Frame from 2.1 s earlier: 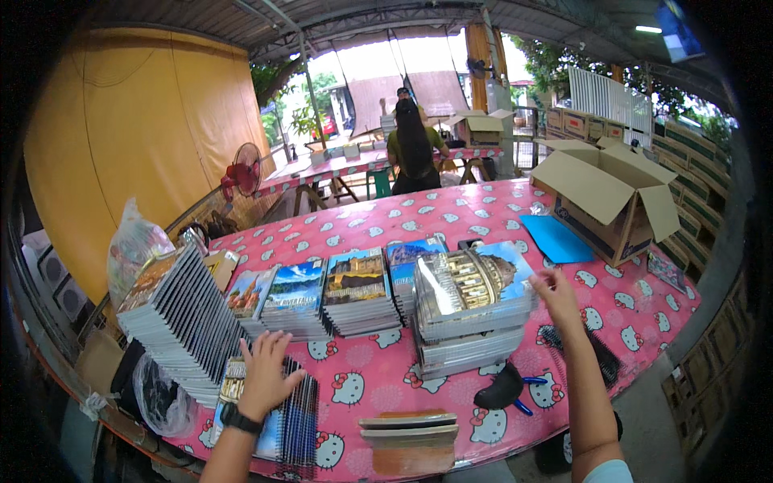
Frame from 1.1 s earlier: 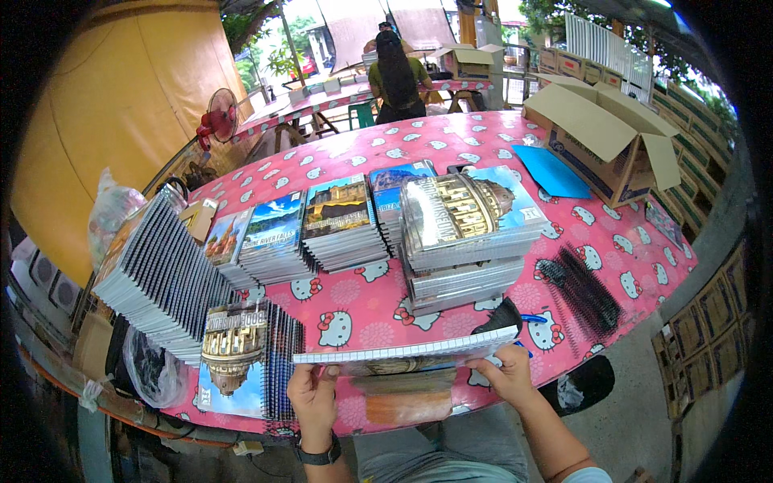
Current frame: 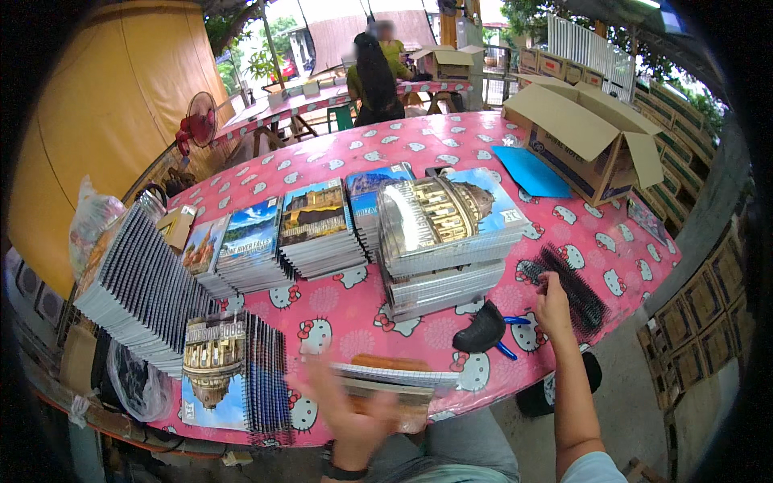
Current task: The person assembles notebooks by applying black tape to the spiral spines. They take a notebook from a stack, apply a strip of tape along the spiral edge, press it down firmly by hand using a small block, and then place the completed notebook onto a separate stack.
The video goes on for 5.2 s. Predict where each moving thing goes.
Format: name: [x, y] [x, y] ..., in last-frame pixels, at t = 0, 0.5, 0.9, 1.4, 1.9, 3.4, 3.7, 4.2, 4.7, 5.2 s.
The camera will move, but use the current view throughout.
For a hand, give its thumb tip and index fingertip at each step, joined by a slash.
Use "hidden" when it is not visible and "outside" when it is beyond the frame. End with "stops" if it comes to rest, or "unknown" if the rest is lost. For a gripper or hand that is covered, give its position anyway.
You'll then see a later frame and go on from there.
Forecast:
notebook with domed museum cover: [389, 378] [380, 372] [376, 374] [376, 375] [376, 370] [381, 369] [364, 366] [386, 372] [394, 372] [402, 376]
black grip pad: [481, 330] [481, 330] [481, 330] [481, 330] [470, 334] [418, 347] [414, 352] [414, 360] [414, 345] [421, 352]
black spiral coil: [540, 290] [497, 367] [502, 367] [496, 378] [489, 388] [467, 385] [476, 372] [457, 387] [464, 383] [455, 381]
left hand: [377, 379]/[320, 347] [455, 384]/[443, 365] [437, 388]/[439, 374] [450, 393]/[450, 378] [451, 389]/[442, 375] [409, 389]/[360, 340] [366, 373]/[273, 349] [377, 376]/[341, 350] [390, 381]/[382, 363] [397, 378]/[393, 365]
right hand: [536, 293]/[539, 282] [480, 376]/[470, 359] [472, 385]/[464, 371] [465, 387]/[454, 359] [466, 356]/[477, 308] [449, 339]/[427, 343] [444, 346]/[418, 351] [454, 357]/[421, 360] [439, 343]/[416, 341] [452, 343]/[420, 343]

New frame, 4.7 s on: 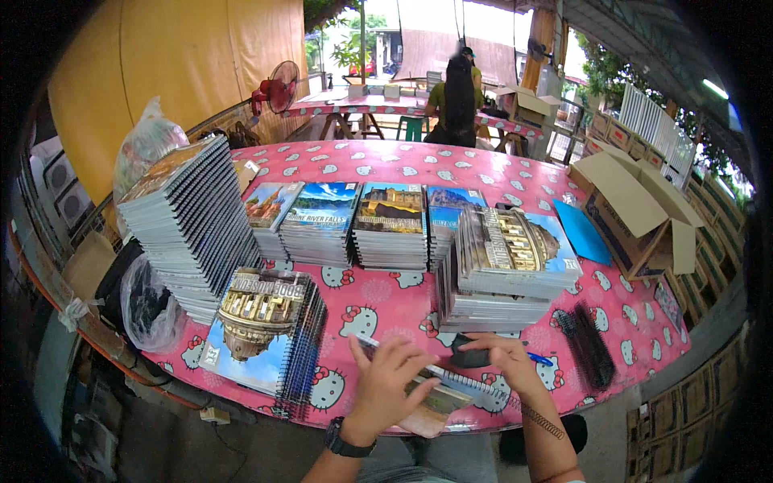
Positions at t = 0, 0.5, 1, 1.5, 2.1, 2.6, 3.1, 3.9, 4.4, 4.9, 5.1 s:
notebook with domed museum cover: [432, 374] [438, 381] [427, 374] [433, 374] [447, 376] [453, 374] [460, 384] [470, 384] [252, 322] stops
black grip pad: [470, 351] [473, 360] [455, 356] [440, 350] [443, 338] [488, 364] stops
black spiral coil: [501, 397] [493, 394] [486, 388] [467, 380] [465, 375] [454, 366] [471, 380] [474, 381] [208, 297] [215, 315] [212, 315]
wooden slotted stand: [431, 408] [431, 408] [431, 408] [431, 408] [431, 408] [431, 408] [431, 408] [431, 408] [416, 404] [433, 398] [433, 398]
left hand: [435, 380]/[435, 361] [441, 379]/[442, 366] [424, 374]/[415, 350] [399, 360]/[373, 328] [391, 354]/[386, 333] [400, 360]/[392, 341] [459, 385]/[456, 370] [468, 386]/[474, 368] [197, 347]/[175, 335] [203, 355]/[192, 345] [204, 363]/[174, 353]
right hand: [498, 354]/[465, 351] [506, 358]/[468, 354] [478, 348]/[457, 353] [463, 346]/[449, 350] [451, 331]/[438, 332] [473, 372]/[472, 357] [481, 394]/[489, 371] [479, 398]/[487, 378] [459, 395]/[463, 360] [588, 269]/[589, 268] [573, 261]/[569, 268]

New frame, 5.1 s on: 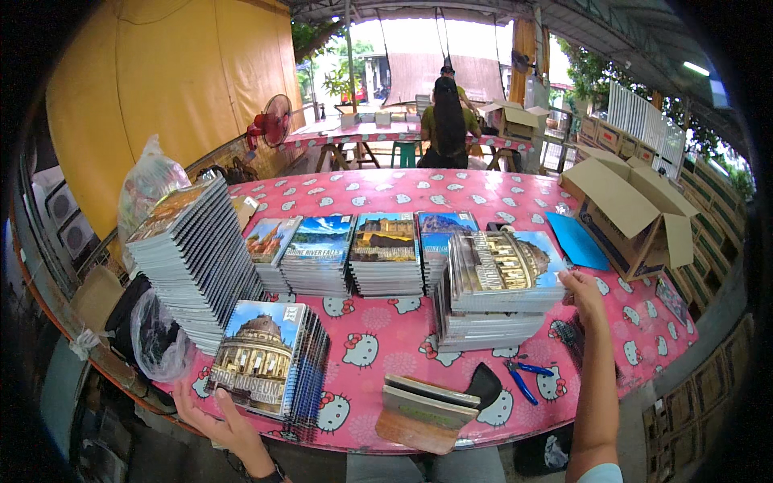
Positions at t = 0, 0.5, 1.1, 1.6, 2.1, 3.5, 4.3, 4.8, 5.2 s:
notebook with domed museum cover: [507, 262] [473, 374] [433, 399] [416, 393] [424, 395] [431, 387] [417, 381] stops
black grip pad: [483, 385] [483, 385] [483, 385] [483, 385] [483, 385] [483, 385] [501, 392] [512, 394] [501, 384]
black spiral coil: hidden hidden hidden hidden [565, 356] [522, 407] [515, 418] [519, 419] [529, 409]
left hand: [217, 390]/[188, 381] [411, 376]/[393, 349] [380, 386]/[377, 367] [377, 362]/[375, 359] [392, 370]/[369, 341] [494, 415]/[496, 389] [489, 412]/[487, 398] [490, 407]/[484, 396] [488, 404]/[484, 390]
right hand: [565, 272]/[562, 280] [550, 386]/[552, 374] [492, 423]/[489, 410] [561, 359]/[573, 348] [570, 351]/[575, 347] [511, 410]/[504, 394] [497, 411]/[495, 381] [542, 390]/[503, 383] [528, 385]/[497, 372]

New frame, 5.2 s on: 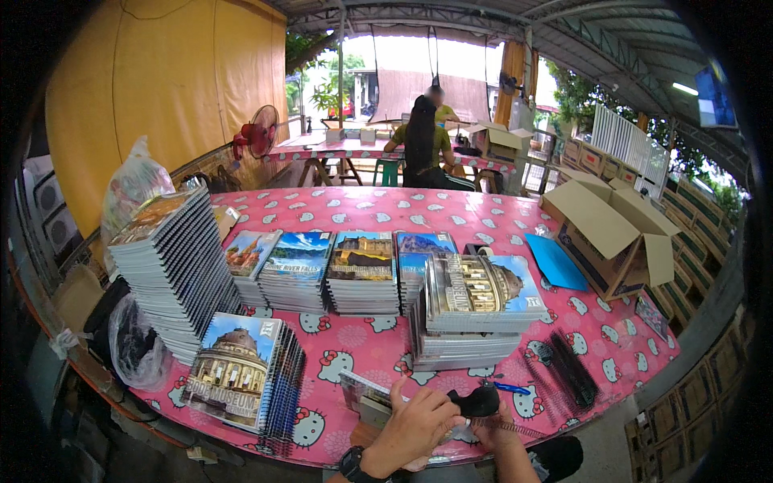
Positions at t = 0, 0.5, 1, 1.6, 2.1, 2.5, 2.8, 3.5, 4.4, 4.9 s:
notebook with domed museum cover: [389, 398] [401, 404] [408, 406] [409, 409] [417, 409] [413, 410] [428, 412] [435, 421] [239, 373] [237, 366]
black grip pad: [476, 402] [462, 404] [451, 387] [442, 395] [407, 384] [397, 383] [429, 387] stops
black spiral coil: [505, 426] [489, 434] [482, 424] [453, 416] [439, 411] [427, 408] [430, 405] [443, 414] [267, 385] [275, 378]
wooden slotted stand: [371, 423] [371, 423] [371, 423] [371, 423] [371, 423] [371, 423] [371, 423] [371, 423] [400, 435] [418, 421]
left hand: [462, 423]/[458, 408] [435, 423]/[433, 393] [422, 420]/[391, 367] [369, 394]/[347, 366] [370, 389]/[356, 366] [366, 390]/[355, 368] [379, 394]/[377, 375] [434, 417]/[432, 406] [277, 323]/[267, 305] [345, 410]/[343, 365]
right hand: [504, 403]/[472, 390] [491, 408]/[460, 403] [458, 397]/[449, 394] [440, 392]/[433, 382] [424, 387]/[414, 373] [413, 389]/[401, 372] [458, 406]/[452, 385] [438, 422]/[451, 407] [444, 433]/[441, 406] [535, 299]/[536, 298]

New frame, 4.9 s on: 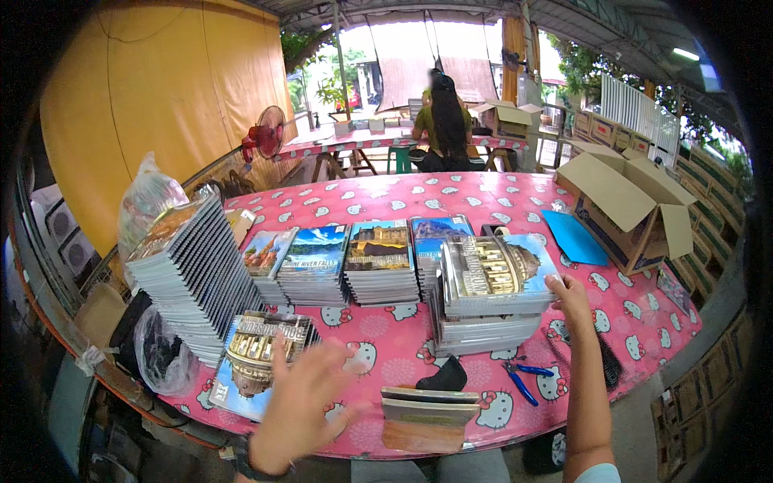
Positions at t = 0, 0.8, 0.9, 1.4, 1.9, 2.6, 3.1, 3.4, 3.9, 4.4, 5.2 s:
notebook with domed museum cover: [499, 268] [450, 390] [439, 390] [410, 393] [416, 394] [415, 390] [412, 390] [403, 390] [409, 394] [418, 398] [413, 394]
black grip pad: [444, 377] [444, 377] [444, 377] [444, 377] [444, 377] [444, 377] [455, 380] [468, 384] [495, 397] [485, 393] [453, 391]
black spiral coil: hidden hidden hidden [563, 343] [555, 367] [511, 401] [504, 411] [499, 417] [491, 428] [502, 425] [492, 427]
left hand: [363, 403]/[358, 359] [374, 383]/[373, 376] [368, 388]/[364, 378] [364, 368]/[364, 363] [484, 414]/[467, 389] [483, 409]/[480, 384] [482, 427]/[483, 410] [480, 420]/[484, 405] [466, 419]/[461, 395] [447, 417]/[436, 379] [406, 398]/[334, 348]
right hand: [552, 277]/[554, 276] [484, 414]/[483, 405] [485, 414]/[483, 404] [562, 349]/[568, 345] [555, 369]/[550, 352] [499, 407]/[489, 394] [460, 401]/[454, 370] [464, 399]/[463, 374] [532, 395]/[486, 395] [502, 404]/[485, 393] [464, 388]/[452, 379]

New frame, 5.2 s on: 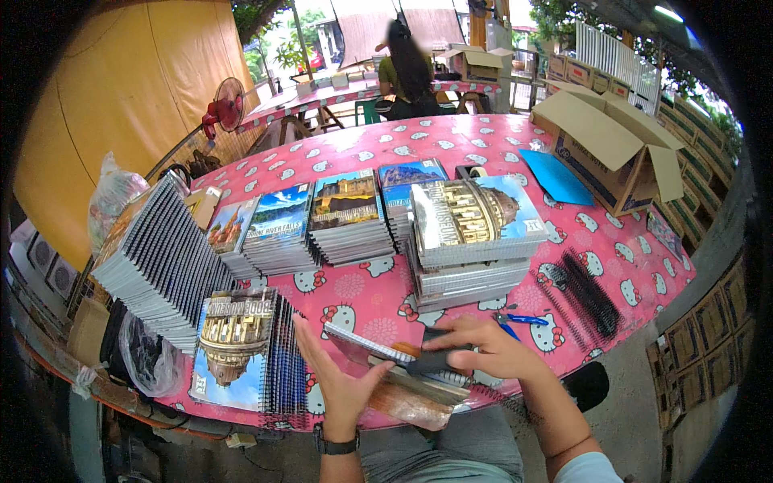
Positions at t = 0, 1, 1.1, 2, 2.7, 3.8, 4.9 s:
notebook with domed museum cover: [396, 359] [425, 365] [424, 367] [421, 368] [447, 372] [470, 359] [228, 344]
black grip pad: [437, 354] [410, 326] [413, 335] [443, 359] [449, 339] hidden hidden
black spiral coil: [486, 390] [455, 366] [451, 368] [461, 377] [448, 361] [499, 335] [193, 348]
left hand: [390, 363]/[302, 319] [396, 357]/[352, 326] [394, 357]/[351, 326] [376, 347]/[367, 328] [400, 357]/[383, 333] [423, 349]/[415, 344] [198, 383]/[185, 375]
right hand: [450, 350]/[436, 338] [422, 332]/[415, 324] [424, 333]/[409, 325] [460, 385]/[439, 344] [466, 344]/[464, 312] [432, 349]/[423, 340] [282, 276]/[285, 259]

